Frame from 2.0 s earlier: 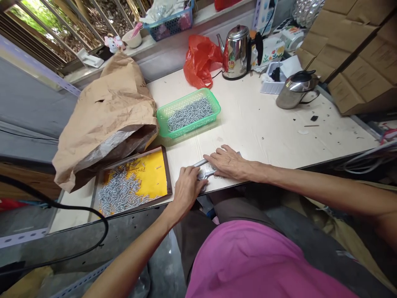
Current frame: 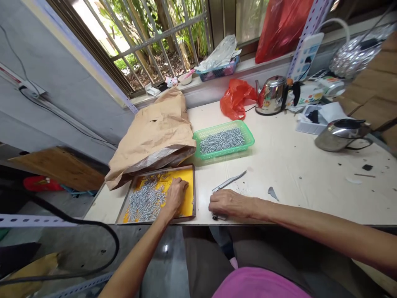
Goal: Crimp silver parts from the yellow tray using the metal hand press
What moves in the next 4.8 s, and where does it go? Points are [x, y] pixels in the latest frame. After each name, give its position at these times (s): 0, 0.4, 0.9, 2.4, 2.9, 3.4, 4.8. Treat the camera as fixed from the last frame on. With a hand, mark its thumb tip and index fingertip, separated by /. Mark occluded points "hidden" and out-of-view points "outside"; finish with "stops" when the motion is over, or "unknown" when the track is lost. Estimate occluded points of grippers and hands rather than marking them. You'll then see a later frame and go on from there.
metal hand press pliers: [221, 188] [221, 188] [228, 199] [232, 199] [241, 193] [242, 189] [227, 202]
left hand: [187, 185]/[189, 188] [212, 198]/[211, 198] [224, 206]/[217, 213] [231, 210]/[222, 219] [242, 200]/[241, 184] [242, 191]/[241, 190] [208, 191]/[211, 188]
right hand: [214, 209]/[216, 212] [228, 141]/[223, 136] [244, 205]/[244, 205] [245, 200]/[243, 185] [249, 200]/[244, 184] [246, 189]/[246, 189] [216, 150]/[211, 148]

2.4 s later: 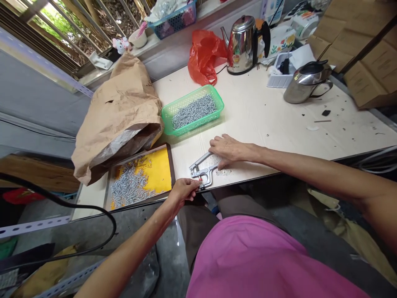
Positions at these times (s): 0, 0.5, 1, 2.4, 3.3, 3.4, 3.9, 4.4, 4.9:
metal hand press pliers: [205, 170] [213, 162] [213, 159] [200, 174] [199, 167] [201, 167] [200, 167] [201, 168] [206, 165]
left hand: [204, 180]/[197, 189] [215, 169]/[213, 154] [214, 161]/[213, 160] [180, 168]/[184, 164] [176, 163]/[176, 164] [191, 169]/[190, 171] [200, 175]/[195, 181] [201, 176]/[196, 183] [206, 173]/[203, 162]
right hand: [217, 168]/[215, 155] [220, 168]/[215, 154] [217, 158]/[218, 158] [175, 125]/[171, 124] [211, 167]/[213, 170] [212, 167]/[213, 169] [212, 167]/[213, 169] [211, 172]/[203, 150] [212, 171]/[204, 155]

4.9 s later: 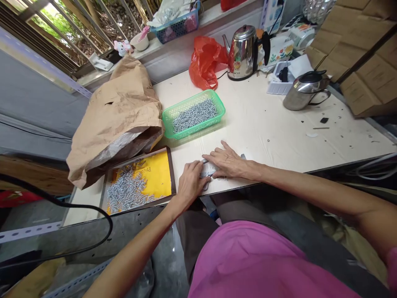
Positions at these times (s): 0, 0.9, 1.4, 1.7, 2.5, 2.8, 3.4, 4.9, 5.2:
metal hand press pliers: [207, 170] [213, 166] [199, 180] [205, 176] [205, 176] [205, 176] [211, 173] [218, 159] [215, 161]
left hand: [207, 178]/[205, 166] [217, 171]/[218, 161] [234, 187]/[232, 177] [175, 193]/[179, 192] [143, 164]/[145, 165] [188, 175]/[187, 177] [209, 181]/[205, 188] [220, 163]/[217, 163] [219, 166]/[221, 159]
right hand: [213, 175]/[205, 159] [220, 163]/[220, 157] [199, 172]/[201, 173] [192, 181]/[194, 183] [189, 165]/[189, 166] [196, 119]/[190, 110] [227, 172]/[221, 168] [222, 159]/[223, 159] [222, 160]/[223, 154]

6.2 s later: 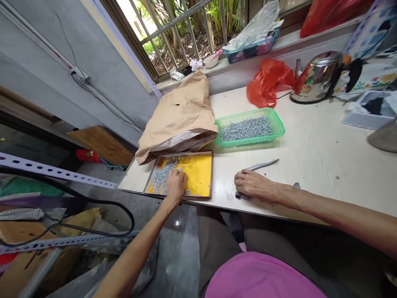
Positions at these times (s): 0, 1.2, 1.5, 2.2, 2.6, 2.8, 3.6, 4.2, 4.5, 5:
metal hand press pliers: [248, 180] [250, 180] [251, 180] [249, 183] [263, 184] [268, 182] [264, 179] [247, 188] stops
left hand: [186, 175]/[187, 176] [245, 183]/[240, 185] [245, 186]/[239, 190] [245, 190]/[237, 199] [264, 193]/[265, 177] [266, 193]/[267, 177] [269, 188]/[271, 177] [281, 235]/[283, 226] [193, 178]/[196, 176] [183, 168]/[185, 171]
right hand: [242, 189]/[244, 193] [269, 188]/[263, 187] [270, 187]/[266, 188] [262, 190]/[257, 168] [266, 192]/[261, 170] [278, 196]/[275, 178] [274, 185]/[271, 173] [241, 195]/[241, 197] [235, 185]/[231, 187] [249, 140]/[243, 130]

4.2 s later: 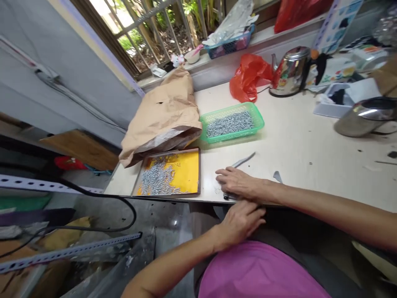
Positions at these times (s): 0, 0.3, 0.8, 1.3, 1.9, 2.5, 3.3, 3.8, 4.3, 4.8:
metal hand press pliers: [231, 180] [231, 180] [231, 180] [231, 180] [234, 178] [237, 179] [237, 178] [238, 178] [250, 178] [257, 179]
left hand: [262, 222]/[263, 213] [179, 177]/[182, 176] [170, 169]/[172, 172] [188, 170]/[187, 173] [231, 186]/[224, 192] [236, 189]/[224, 194] [237, 192]/[225, 195] [234, 190]/[222, 195] [244, 187]/[246, 171] [254, 187]/[253, 178]
right hand: [226, 190]/[226, 191] [218, 180]/[215, 182] [230, 136]/[224, 127] [251, 182]/[244, 174] [252, 183]/[252, 184] [255, 181]/[255, 186] [249, 185]/[241, 163] [249, 182]/[243, 168] [250, 183]/[243, 167] [259, 184]/[258, 181]

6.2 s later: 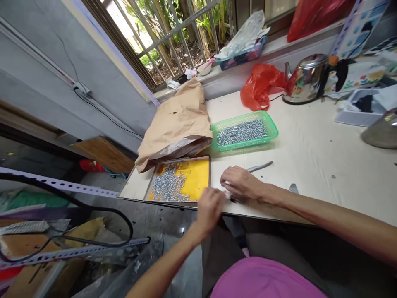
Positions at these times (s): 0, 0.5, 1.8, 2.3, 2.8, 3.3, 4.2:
metal hand press pliers: [242, 182] [242, 182] [252, 186] [250, 186] [262, 186] [263, 181] [246, 187]
left hand: [224, 197]/[226, 195] [184, 163]/[183, 164] [249, 196]/[238, 202] [250, 199]/[239, 205] [263, 194]/[264, 177] [266, 185]/[262, 183] [262, 224]/[264, 219]
right hand: [224, 181]/[224, 182] [242, 162]/[240, 160] [267, 190]/[268, 192] [266, 193]/[257, 172] [269, 197]/[261, 172] [270, 183]/[272, 183] [237, 196]/[241, 198]

